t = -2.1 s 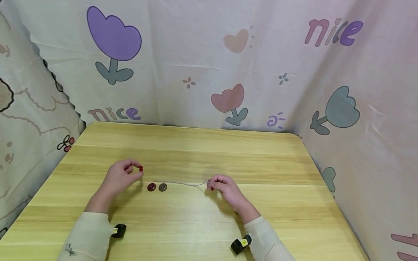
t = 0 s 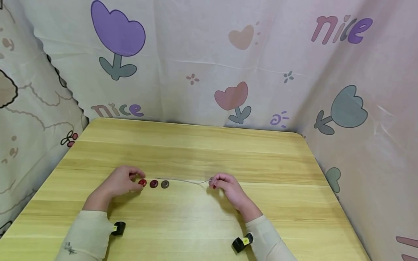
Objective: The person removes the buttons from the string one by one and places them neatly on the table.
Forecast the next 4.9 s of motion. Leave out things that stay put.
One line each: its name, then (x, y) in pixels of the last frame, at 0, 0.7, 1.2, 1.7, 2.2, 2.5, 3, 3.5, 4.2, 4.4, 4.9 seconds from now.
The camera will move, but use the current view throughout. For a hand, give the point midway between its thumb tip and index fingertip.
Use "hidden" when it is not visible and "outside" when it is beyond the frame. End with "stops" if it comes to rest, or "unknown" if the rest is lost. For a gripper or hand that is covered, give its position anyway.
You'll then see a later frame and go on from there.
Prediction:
mauve button: (211, 181) (211, 181) (210, 181) (210, 181) (211, 181) (210, 181) (211, 181) (211, 181) (208, 181) (204, 180) (198, 177)
thin white string: (186, 181) (186, 181) (189, 181) (197, 183) (202, 182) (205, 182) (208, 182) (207, 182) (166, 180) (166, 179) (205, 181)
left hand: (139, 184) (154, 179) (170, 180) (183, 181) (192, 182) (197, 183) (203, 185) (204, 183) (206, 187) (202, 185) (194, 182)

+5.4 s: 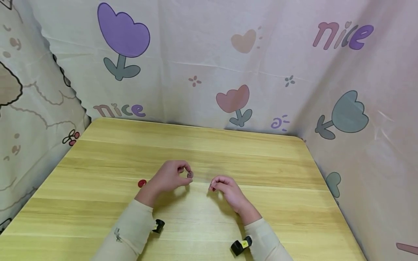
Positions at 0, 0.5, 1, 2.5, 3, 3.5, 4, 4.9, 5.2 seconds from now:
mauve button: (190, 175) (183, 173) (176, 169) (158, 164) (154, 164) (149, 163) (144, 163) (152, 180) (153, 184)
thin white string: (200, 183) (196, 182) (194, 181) (186, 176) (184, 174) (185, 179) (186, 184) stops
left hand: (187, 180) (179, 177) (172, 174) (154, 167) (150, 166) (144, 165) (139, 165) (148, 184) (149, 189)

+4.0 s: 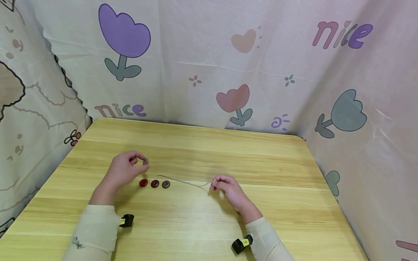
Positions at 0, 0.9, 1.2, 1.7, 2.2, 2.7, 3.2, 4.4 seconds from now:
mauve button: (146, 162) (154, 179) (155, 183) (159, 190) (161, 194) (163, 195) hidden hidden
thin white string: (187, 183) (187, 182) (187, 183) (187, 183) (187, 183) (187, 183) (187, 183) (202, 184)
left hand: (141, 165) (150, 183) (150, 188) (154, 195) (156, 199) (158, 199) (161, 195) (190, 185)

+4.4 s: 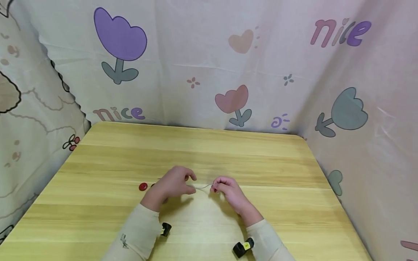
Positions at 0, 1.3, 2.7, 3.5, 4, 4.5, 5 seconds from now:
red button: (215, 190) (213, 191) (210, 187) stops
thin white string: (202, 187) (168, 180) (165, 180) (166, 181) (167, 181) (207, 190) (205, 191)
left hand: (190, 188) (206, 189) (202, 186) stops

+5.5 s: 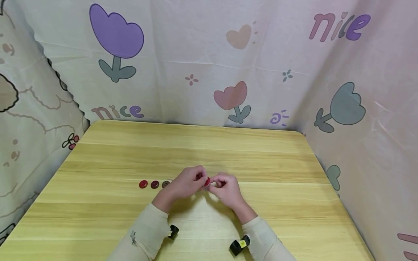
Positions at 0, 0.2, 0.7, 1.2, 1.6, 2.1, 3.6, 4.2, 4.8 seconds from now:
red button: (207, 182) (207, 183) (207, 183) (206, 183) (206, 182) (205, 181) (199, 178) (197, 181) (198, 181)
left hand: (202, 182) (202, 183) (200, 185) (198, 186) (198, 183) (198, 184) (194, 183) (190, 184) (194, 186)

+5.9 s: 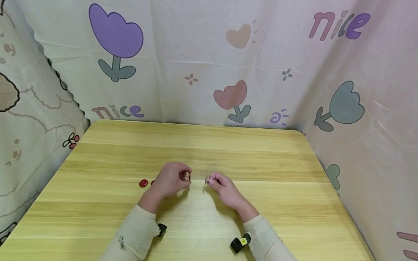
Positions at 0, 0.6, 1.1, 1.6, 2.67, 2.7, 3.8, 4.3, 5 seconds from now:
red button: (189, 176) (182, 175) (178, 174) (173, 173) (159, 172) (159, 172) (148, 172) (145, 171) (138, 175)
thin white string: (198, 180) (194, 179) (193, 178) (190, 178) (184, 178) (184, 178) (181, 176) (180, 176) (186, 182)
left hand: (185, 180) (178, 178) (174, 178) (168, 177) (154, 175) (154, 175) (144, 174) (140, 174) (133, 179)

